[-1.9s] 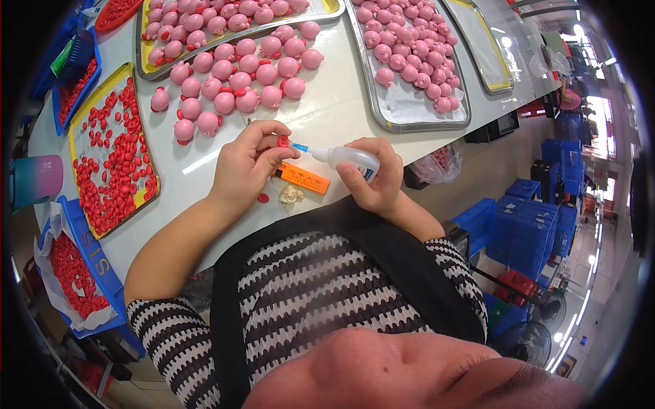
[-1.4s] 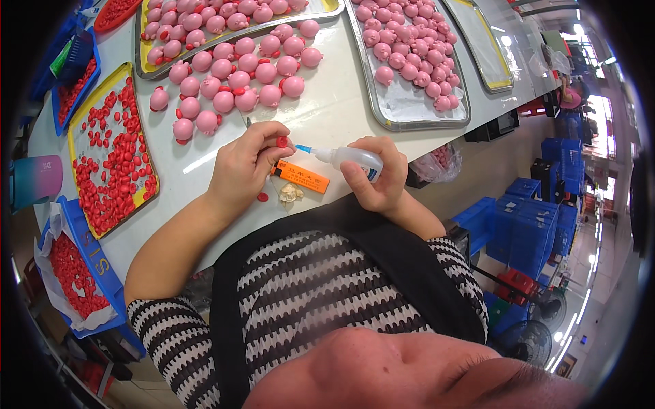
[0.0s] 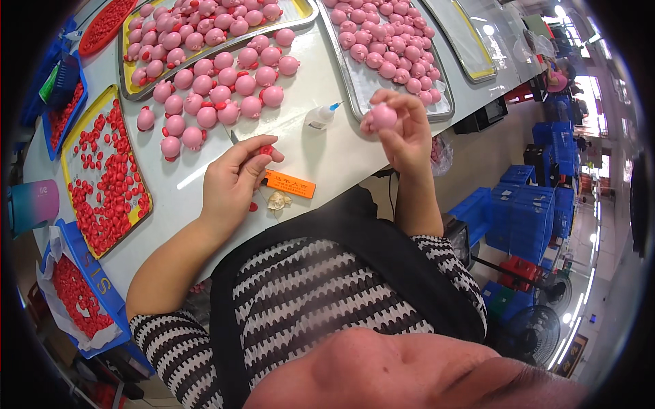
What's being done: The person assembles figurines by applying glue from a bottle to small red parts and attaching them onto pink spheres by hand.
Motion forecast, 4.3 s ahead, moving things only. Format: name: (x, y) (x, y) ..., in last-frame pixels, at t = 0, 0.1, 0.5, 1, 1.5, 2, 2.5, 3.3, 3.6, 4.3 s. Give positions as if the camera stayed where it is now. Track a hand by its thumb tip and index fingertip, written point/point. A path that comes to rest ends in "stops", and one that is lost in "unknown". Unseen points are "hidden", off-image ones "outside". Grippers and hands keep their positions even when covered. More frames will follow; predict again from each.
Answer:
glue bottle with blue nozzle: (320, 118) (320, 118) (320, 118) (320, 118) (320, 118) (320, 118) (320, 118) (305, 143) (304, 146) hidden
small red plastic part: (267, 151) (272, 154) (274, 164) (278, 181) (277, 164) (276, 162) hidden hidden hidden hidden
pink sphere figurine: (383, 117) (364, 139) (294, 162) (292, 173) (292, 161) (294, 159) (256, 67) stops
left hand: (263, 156)/(272, 139) (266, 159)/(275, 144) (271, 171)/(274, 152) (276, 179)/(267, 157) (275, 172)/(270, 147) (275, 172)/(276, 155) (249, 153)/(261, 133) (252, 145)/(262, 141) (255, 145)/(271, 143) (250, 142)/(266, 145)
right hand: (380, 126)/(383, 94) (369, 159)/(366, 116) (298, 174)/(289, 149) (293, 174)/(280, 158) (299, 174)/(291, 144) (296, 174)/(294, 148) (324, 140)/(336, 117) (301, 157)/(300, 125) (301, 157)/(300, 128) unknown

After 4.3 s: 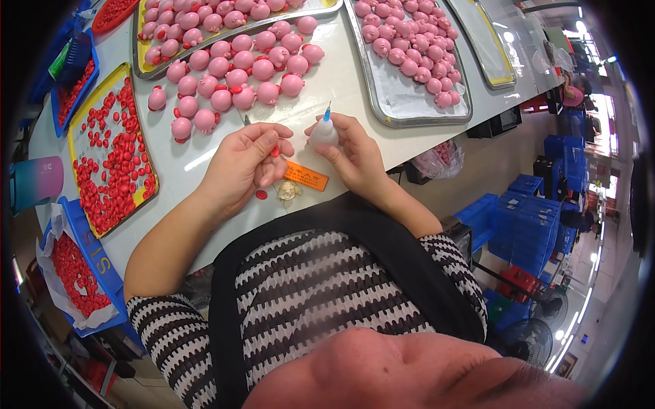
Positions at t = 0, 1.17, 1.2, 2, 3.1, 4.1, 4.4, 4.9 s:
glue bottle with blue nozzle: hidden (318, 123) (315, 125) (284, 131) (248, 154) (304, 143) (307, 136) (308, 137)
small red plastic part: (274, 151) (299, 133) (296, 139) hidden hidden (248, 134) (253, 139) (262, 147)
left hand: (271, 130)/(287, 134) (285, 127)/(290, 126) (287, 128)/(290, 125) (225, 166)/(225, 156) (185, 164)/(191, 160) (247, 138)/(260, 127) (253, 139)/(266, 137) (263, 151)/(271, 142)

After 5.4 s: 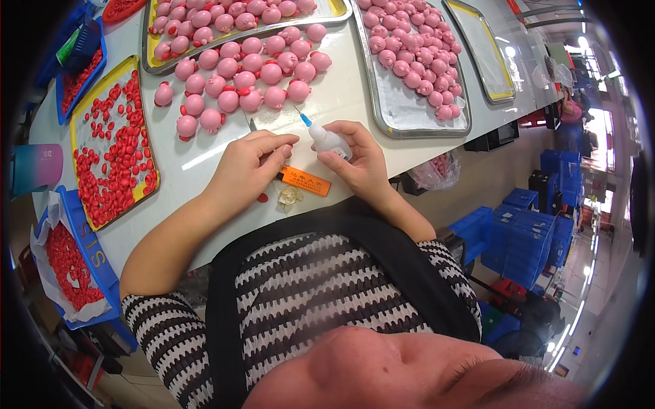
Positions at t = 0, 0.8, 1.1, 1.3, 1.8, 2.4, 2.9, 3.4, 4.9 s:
glue bottle with blue nozzle: (329, 142) (330, 141) (330, 140) (330, 139) (332, 137) (331, 137) (341, 138) (357, 143) (351, 157)
small red plastic part: (288, 148) (291, 148) (291, 148) (292, 146) (292, 144) (292, 142) (282, 128) (283, 126) (288, 132)
left hand: (286, 151)/(293, 142) (295, 159)/(288, 145) stops
right hand: (320, 157)/(325, 127) (322, 153)/(327, 123) (324, 151)/(328, 122) (324, 149)/(328, 121) (327, 144)/(332, 116) (327, 147)/(334, 117) (337, 143)/(345, 121) (351, 145)/(361, 128) (342, 149)/(354, 138)

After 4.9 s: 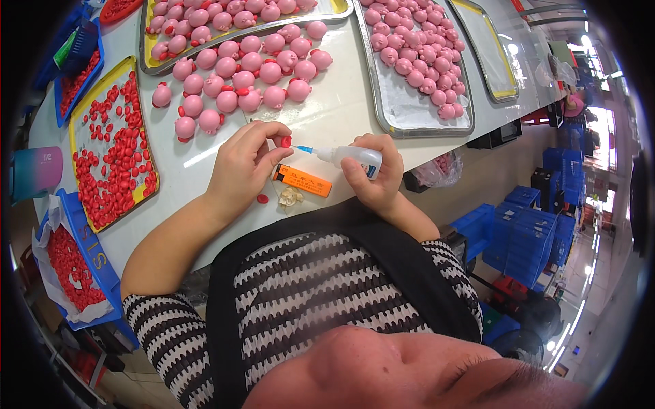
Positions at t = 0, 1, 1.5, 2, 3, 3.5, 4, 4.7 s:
glue bottle with blue nozzle: (352, 160) (348, 133) stops
small red plastic part: (286, 141) (285, 143) (310, 150) (314, 157) (320, 170) (309, 190) (325, 196) (402, 224)
pink sphere figurine: hidden hidden (435, 104) (423, 117) (370, 183) (332, 188) (338, 196) (408, 224)
left hand: (287, 152)/(283, 134) (287, 154)/(284, 137) (310, 161)/(309, 144) unknown
right hand: (342, 160)/(355, 148) (411, 112)/(424, 82) (429, 99)/(440, 86) (430, 107)/(439, 93) (372, 199)/(373, 157) (327, 204)/(334, 177) (337, 209)/(340, 186) (412, 240)/(425, 227)

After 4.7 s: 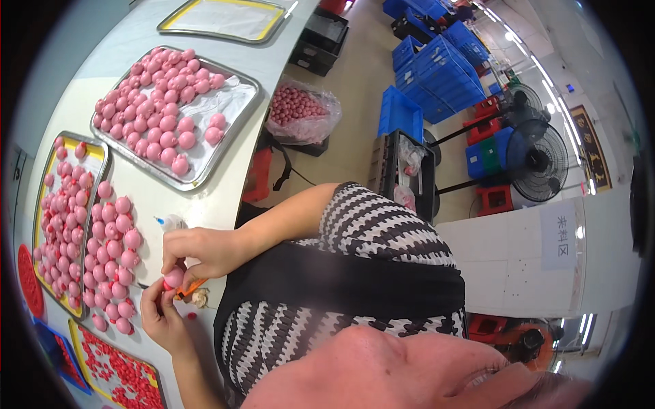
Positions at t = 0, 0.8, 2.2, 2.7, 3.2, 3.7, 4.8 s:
glue bottle with blue nozzle: (172, 223) (172, 223) (164, 225) (164, 221) (163, 229) (161, 232) (161, 235)
small red plastic part: (167, 285) (126, 304) hidden hidden hidden hidden hidden
pink sphere figurine: (174, 276) (127, 296) hidden hidden hidden hidden hidden
left hand: (167, 287)/(163, 283) (129, 310)/(118, 304) (114, 320)/(120, 311) (126, 295)/(131, 285) (132, 294)/(135, 284) (124, 294)/(126, 282) (131, 298)/(126, 292)
right hand: (187, 284)/(170, 273) (141, 298)/(119, 288) (124, 290)/(110, 273) (135, 247)/(127, 228) (138, 256)/(127, 234) (141, 258)/(127, 237) (143, 263)/(130, 241)

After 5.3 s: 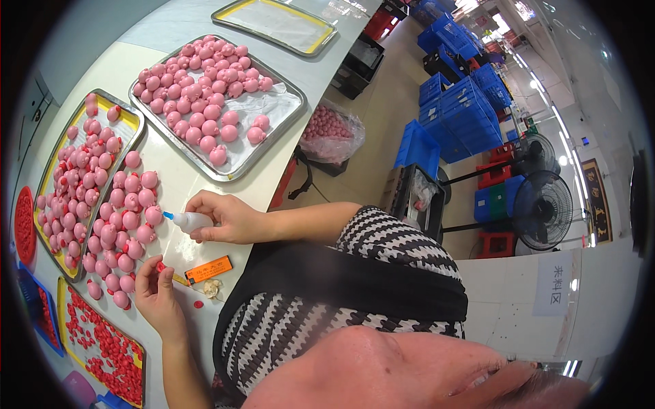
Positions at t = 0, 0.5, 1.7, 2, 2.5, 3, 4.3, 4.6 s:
glue bottle with blue nozzle: (191, 221) (195, 225) (198, 226) (199, 227) (178, 245) (173, 261) stops
small red plastic part: (161, 266) (164, 268) (168, 270) (171, 271) (146, 281) (142, 286) stops
left hand: (167, 268)/(159, 259) (173, 269)/(162, 259) (172, 270)/(165, 261) (180, 271)/(168, 263) (155, 282)/(142, 275) (150, 288)/(138, 280) stops
right hand: (197, 237)/(188, 215) (200, 242)/(190, 219) (200, 242)/(193, 223) (203, 245)/(195, 223) (178, 258)/(171, 234) (172, 270)/(164, 251) (171, 275)/(165, 257) (170, 269)/(165, 251)

